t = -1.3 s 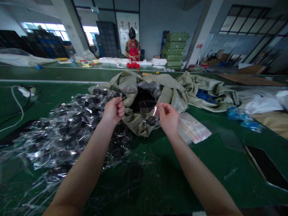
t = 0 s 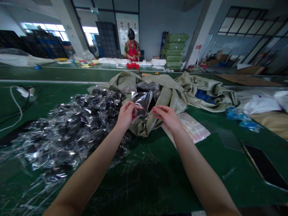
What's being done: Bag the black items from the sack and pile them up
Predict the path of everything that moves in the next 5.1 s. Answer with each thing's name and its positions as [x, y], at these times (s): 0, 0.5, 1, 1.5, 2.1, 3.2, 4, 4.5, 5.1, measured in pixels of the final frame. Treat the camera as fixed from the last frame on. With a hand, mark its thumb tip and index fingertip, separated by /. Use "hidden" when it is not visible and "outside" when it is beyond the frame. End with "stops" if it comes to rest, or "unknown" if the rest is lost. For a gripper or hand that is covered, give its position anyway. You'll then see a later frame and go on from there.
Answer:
black round item in clear bag: [142, 110] [144, 112] [144, 110] [146, 111] [149, 113] [151, 112] [147, 109] [144, 109] [95, 95]
left hand: [136, 103]/[135, 107] [140, 105]/[137, 109] [137, 103]/[136, 107] [139, 107]/[138, 107] [140, 108]/[141, 107] [139, 105]/[141, 109] [144, 108]/[142, 111] [141, 109]/[137, 111] [99, 94]/[93, 97]
right hand: [154, 107]/[153, 108] [150, 112]/[149, 113] [152, 108]/[152, 109] [154, 109]/[154, 106] [156, 110]/[154, 108] [156, 112]/[152, 106] [154, 108]/[151, 104] [150, 111]/[148, 109] [167, 121]/[170, 123]

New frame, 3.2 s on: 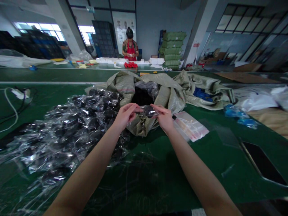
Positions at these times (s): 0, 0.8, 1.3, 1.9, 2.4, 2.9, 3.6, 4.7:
black round item in clear bag: [148, 112] [145, 109] [142, 108] [92, 95] hidden hidden hidden hidden
black round item: hidden hidden hidden hidden hidden hidden [156, 121] [149, 112]
small clear plastic bag: hidden hidden hidden hidden [172, 129] [172, 131] [161, 119] [147, 115]
left hand: [137, 104]/[138, 109] [142, 108]/[140, 110] [138, 108]/[134, 110] [96, 95]/[90, 97] unknown
right hand: [154, 111]/[150, 105] [152, 107]/[149, 103] [148, 111]/[146, 109] [165, 120]/[168, 122] [171, 132]/[171, 134] [173, 128]/[175, 130] [166, 117]/[165, 112] [145, 108]/[146, 111]

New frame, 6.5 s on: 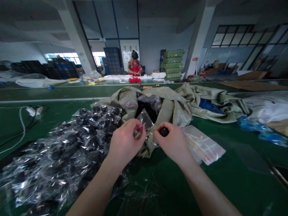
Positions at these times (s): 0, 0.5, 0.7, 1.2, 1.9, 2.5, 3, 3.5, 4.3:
black round item: [164, 131] [166, 138] [161, 135] [147, 133] [149, 133] [148, 132] [148, 132] [150, 128] [154, 124]
small clear plastic bag: [145, 124] [143, 122] [144, 126] [141, 127] [141, 124] [142, 125] [142, 125] [142, 122] [147, 119]
left hand: [141, 129]/[140, 131] [139, 130]/[137, 133] [138, 128]/[137, 131] [140, 129]/[139, 129] [141, 128]/[139, 130] [143, 128]/[140, 132] [143, 129]/[141, 134] [145, 131]/[144, 135] [150, 134]/[144, 141]
right hand: [156, 131]/[157, 134] [157, 132]/[159, 138] [154, 133]/[157, 135] [146, 140]/[147, 126] [150, 137]/[149, 127] [148, 136]/[149, 128] [147, 137]/[146, 128] [149, 132]/[150, 125] [153, 126]/[157, 121]

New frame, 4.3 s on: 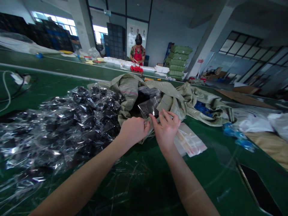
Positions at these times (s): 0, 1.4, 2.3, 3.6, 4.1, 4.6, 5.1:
black round item: [154, 114] [148, 115] hidden [151, 131] [147, 133] [144, 111] [146, 115]
small clear plastic bag: [148, 109] [147, 117] [151, 116] [152, 127] [148, 129] [148, 103] [150, 106]
left hand: [149, 122]/[142, 128] [144, 117]/[142, 120] [144, 113]/[144, 115] [145, 118]/[141, 129] [145, 125]/[146, 126] [141, 101]/[139, 103] [142, 105]/[141, 107]
right hand: [153, 116]/[157, 112] [149, 122]/[149, 111] [156, 108]/[156, 111] [152, 114]/[151, 115] [152, 116]/[151, 117] [156, 117]/[154, 114] [157, 111]/[156, 113]

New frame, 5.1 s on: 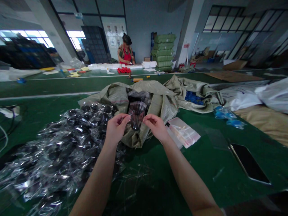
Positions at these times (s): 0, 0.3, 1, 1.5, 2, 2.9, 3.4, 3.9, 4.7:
black round item: [135, 125] [138, 124] [140, 134] [141, 143] [145, 147] [146, 148] [146, 147] [146, 146] [148, 144]
small clear plastic bag: [137, 116] [137, 118] [138, 126] [141, 141] [145, 147] [145, 148] [145, 147] [145, 146] [145, 143]
left hand: [129, 117]/[130, 118] [132, 118]/[133, 120] [134, 125]/[133, 127] [133, 136]/[132, 135] [148, 136]/[148, 134] [146, 137]/[147, 138] [148, 138]/[149, 138] [146, 135]/[147, 138] [129, 125]/[129, 127]
right hand: [144, 120]/[144, 121] [145, 121]/[143, 124] [148, 123]/[148, 123] [147, 136]/[147, 137] [149, 138]/[147, 136] [149, 139]/[146, 139] [149, 139]/[145, 139] [149, 140]/[145, 140] [151, 136]/[149, 136]

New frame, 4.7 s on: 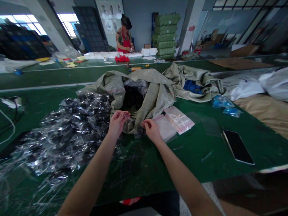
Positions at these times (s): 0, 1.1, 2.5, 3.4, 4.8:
small clear plastic bag: [140, 129] [139, 126] [140, 121] [138, 126] [138, 130]
left hand: [123, 112]/[123, 115] [133, 123]/[134, 127] [134, 124]/[133, 124] [133, 124]/[132, 126] [130, 123]/[133, 126]

